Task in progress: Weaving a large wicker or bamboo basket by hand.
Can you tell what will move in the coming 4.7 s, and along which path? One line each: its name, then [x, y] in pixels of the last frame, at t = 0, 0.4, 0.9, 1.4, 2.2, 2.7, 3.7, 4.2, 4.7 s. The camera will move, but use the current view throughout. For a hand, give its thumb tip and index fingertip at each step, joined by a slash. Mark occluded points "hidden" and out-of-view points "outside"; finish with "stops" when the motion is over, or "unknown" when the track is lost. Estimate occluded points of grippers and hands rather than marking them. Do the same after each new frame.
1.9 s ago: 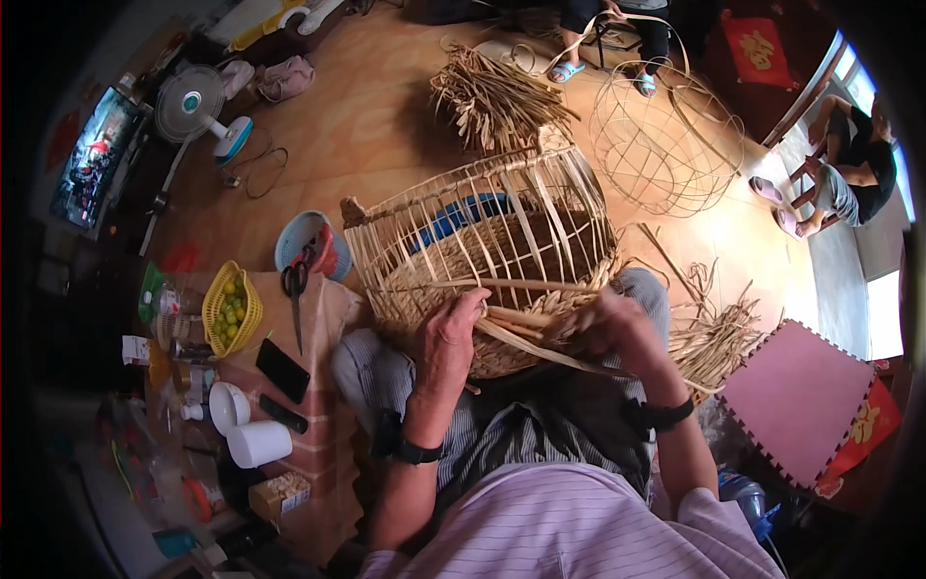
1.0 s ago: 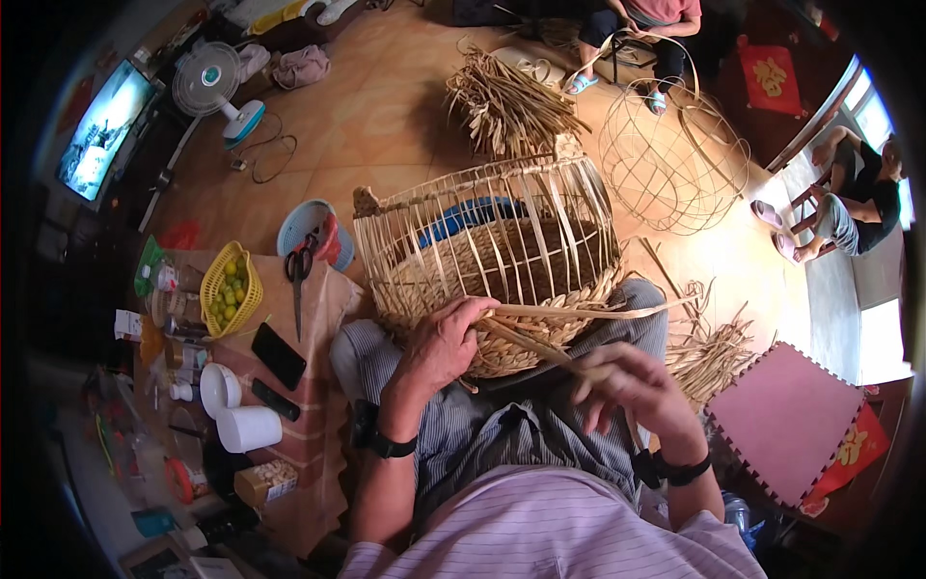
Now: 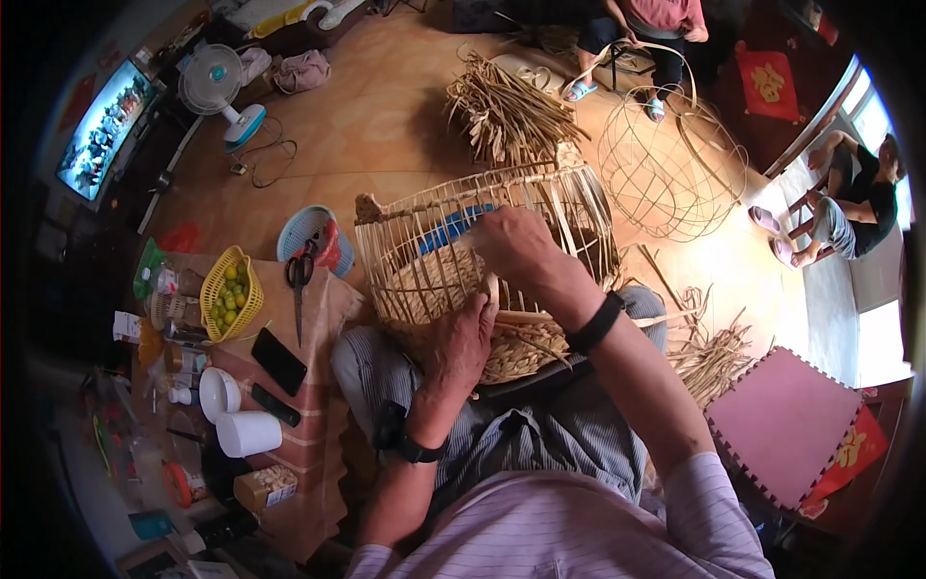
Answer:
flat straw weaving strand: [532, 317] [530, 318] [538, 339] [555, 347] [563, 350] [618, 331] [616, 316] [622, 327] [627, 329]
flat straw weaving strand: [489, 268] [443, 272] [517, 292] [566, 288] [592, 319] hidden hidden hidden hidden
left hand: [492, 307]/[483, 305] [493, 304]/[486, 301] [493, 311]/[489, 311] [480, 338]/[493, 303] [495, 345]/[498, 314] [512, 333]/[511, 308] [522, 325]/[511, 311] [503, 324]/[503, 320] [512, 312]/[510, 311]
right hand: [474, 239]/[478, 243] [493, 244]/[486, 231] [590, 340]/[590, 340] [617, 300]/[608, 321] [614, 352]/[621, 359] [540, 333]/[546, 322] [524, 309]/[520, 304] [527, 309]/[523, 295] [535, 324]/[540, 319]

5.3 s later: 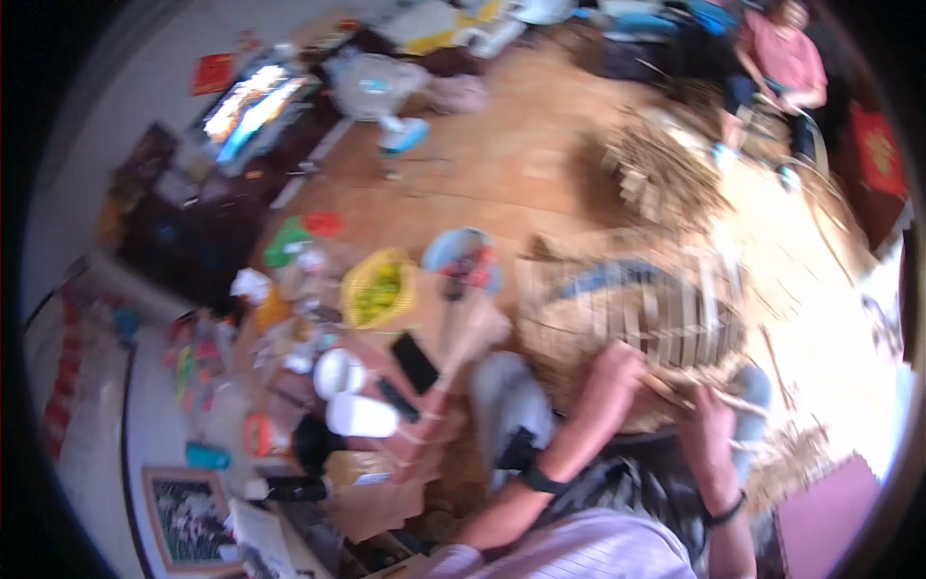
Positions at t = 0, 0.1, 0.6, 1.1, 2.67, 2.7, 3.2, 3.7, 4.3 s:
large wicker basket: [631, 321] [618, 324] [632, 319] [633, 318] [615, 322] [618, 321] [617, 320] [612, 322] [631, 319]
flat straw weaving strand: [666, 391] [651, 390] [650, 389] [651, 389] [625, 235] [615, 228] [613, 256] [640, 306] [669, 347]
left hand: [628, 367]/[633, 363] [605, 361]/[614, 349] [620, 369]/[636, 352] [620, 374]/[637, 355] [639, 356]/[635, 355] [640, 356]/[638, 355] [643, 355]/[639, 356] [636, 355]/[630, 359] [636, 377]/[649, 359]
right hand: [668, 409]/[681, 394] [665, 405]/[676, 389] [649, 377]/[666, 360] [663, 393]/[676, 382] [643, 295]/[636, 272] [645, 298]/[639, 278] [657, 302]/[657, 283] [685, 365]/[694, 357] [700, 374]/[696, 388]

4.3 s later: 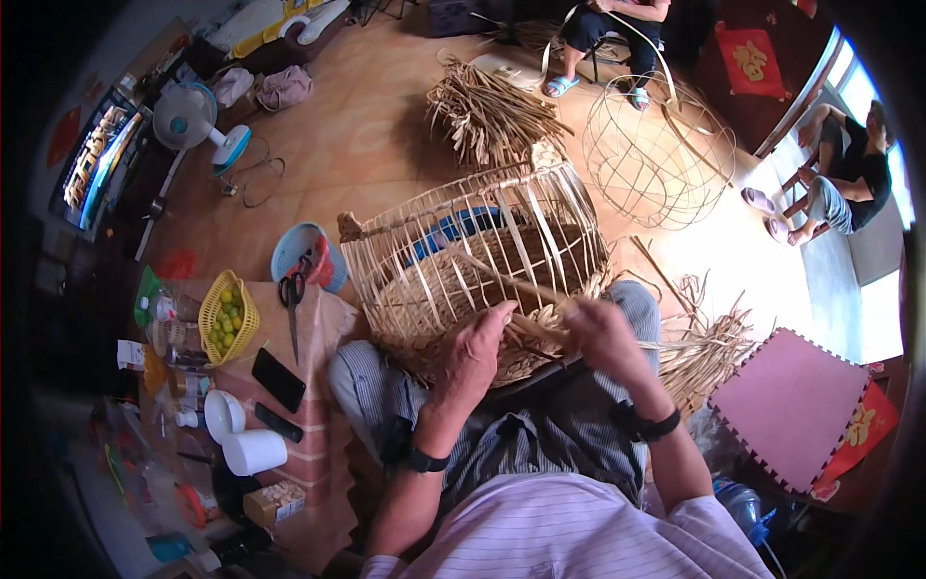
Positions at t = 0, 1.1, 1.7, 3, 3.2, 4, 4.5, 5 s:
flat straw weaving strand: [528, 288] [580, 312] [649, 315] [650, 313] [644, 319] [545, 329] [552, 337] [582, 360]
flat straw weaving strand: hidden [582, 371] [587, 325] [530, 325] [513, 311] [527, 299] [555, 310] [596, 308]
left hand: [500, 327]/[509, 306] [500, 325]/[512, 307] [498, 339]/[508, 294] [515, 321]/[514, 310] [508, 327]/[512, 305] [505, 320]/[509, 301] [519, 311]/[508, 313] [517, 311]/[507, 315]
right hand: [571, 308]/[573, 323] [622, 387]/[609, 374] [555, 277]/[543, 279] [526, 304]/[520, 290] [524, 310]/[516, 293] [563, 315]/[574, 301] [599, 323]/[595, 337] [650, 275]/[639, 279]

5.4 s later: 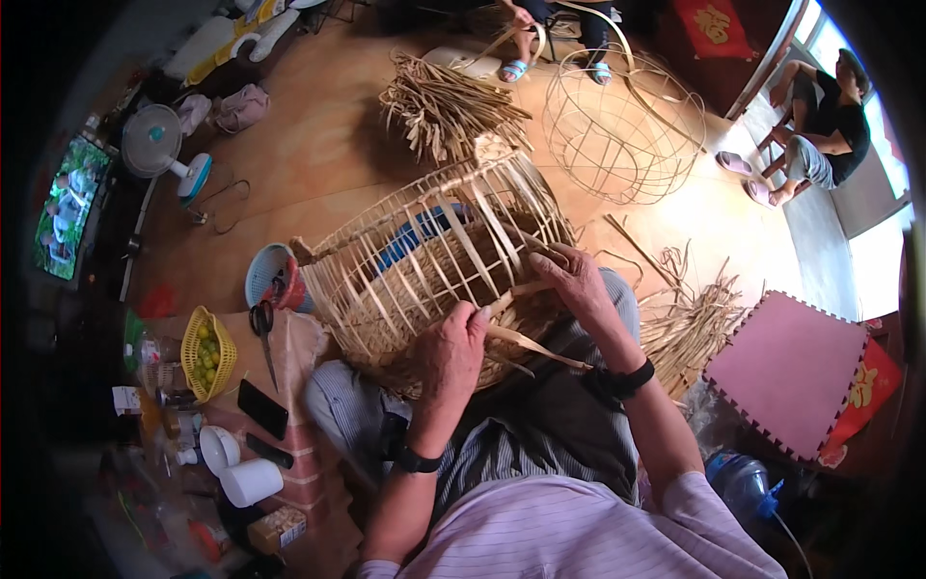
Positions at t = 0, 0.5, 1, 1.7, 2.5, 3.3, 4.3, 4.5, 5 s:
flat straw weaving strand: [538, 349] [527, 342] [486, 361] [501, 365] [457, 175] [386, 216] [487, 281] [481, 281] [530, 321]
flat straw weaving strand: [524, 288] [521, 290] [478, 303] [551, 312] [508, 308] [483, 308] [475, 321] [477, 325] [508, 313]
left hand: [487, 307]/[473, 322] [484, 302]/[471, 323] [426, 312]/[416, 331] [413, 335]/[430, 305] [455, 331]/[429, 289] [482, 334]/[429, 290] [452, 355]/[433, 302] [424, 321]/[433, 298] [419, 307]/[414, 288]
right hand: [538, 253]/[538, 257] [535, 253]/[529, 261] [494, 272]/[492, 286] [557, 339]/[546, 333] [438, 199]/[429, 207] [419, 218]/[423, 220] [530, 315]/[534, 309] [519, 308]/[523, 311] [658, 283]/[637, 301]

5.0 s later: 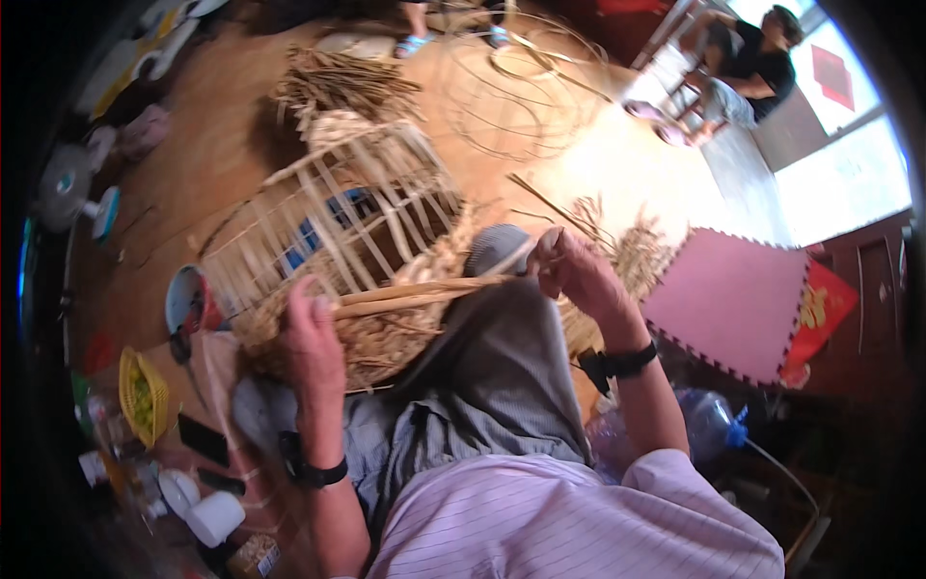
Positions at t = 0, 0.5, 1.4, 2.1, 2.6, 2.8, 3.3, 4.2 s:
large wicker basket: [340, 258] [361, 239] [358, 238] [358, 237] [348, 249] [332, 259] [325, 277] [326, 280]
flat straw weaving strand: [434, 294] [450, 287] [429, 302] [445, 289] [416, 295] [378, 309] [368, 303] [369, 304]
flat straw weaving strand: [412, 289] [484, 272] [466, 276] [485, 266] [423, 284] [375, 296] hidden hidden
long dried straw strand: hidden hidden [554, 334] [619, 272] [517, 257] [529, 300] [510, 284] [514, 284]
left hand: [321, 300]/[313, 281] [297, 302]/[289, 285] [282, 304]/[271, 292] [293, 302]/[286, 287] [309, 301]/[303, 284] [325, 307]/[319, 288] [333, 303]/[337, 287] [340, 314]/[341, 296]
right hand: [568, 232]/[548, 254] [617, 323]/[613, 329] [556, 355]/[556, 345] [617, 289]/[625, 280] [504, 280]/[494, 256] [411, 299]/[410, 279] [371, 284]/[386, 276] [385, 288]/[386, 282]

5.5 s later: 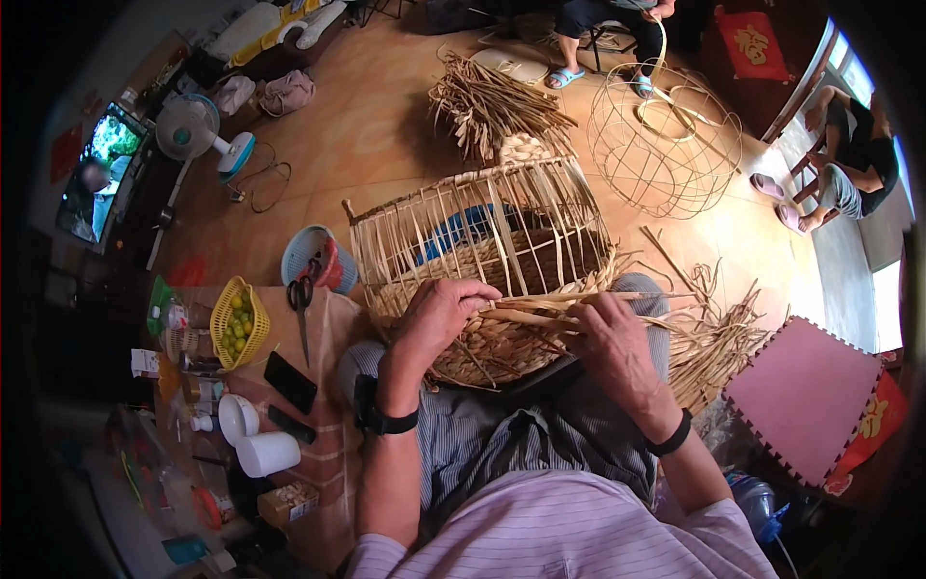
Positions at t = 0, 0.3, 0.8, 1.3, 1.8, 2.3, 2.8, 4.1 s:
flat straw weaving strand: [557, 298] [574, 299] [575, 297] [545, 298] [541, 298] [527, 299] [531, 299] [545, 299]
flat straw weaving strand: [532, 318] [534, 327] [485, 351] [603, 234] [457, 190] [452, 199] [471, 212] [547, 275]
long dried straw strand: [550, 307] [546, 318] [598, 328] [569, 322] [577, 324] [541, 314] [541, 319] [570, 336]
left hand: [484, 305]/[492, 293] [483, 307]/[493, 296] [488, 304]/[497, 294] [492, 307]/[490, 295] [487, 299]/[480, 295] [484, 287]/[478, 299] [494, 288]/[480, 297] [495, 312]/[510, 284]
right hand: [569, 337]/[578, 317] [560, 356]/[567, 335] [503, 389]/[497, 372] [565, 235]/[553, 232] [469, 209]/[478, 204] [482, 207]/[474, 203] [497, 216]/[500, 198] [590, 286]/[583, 291]

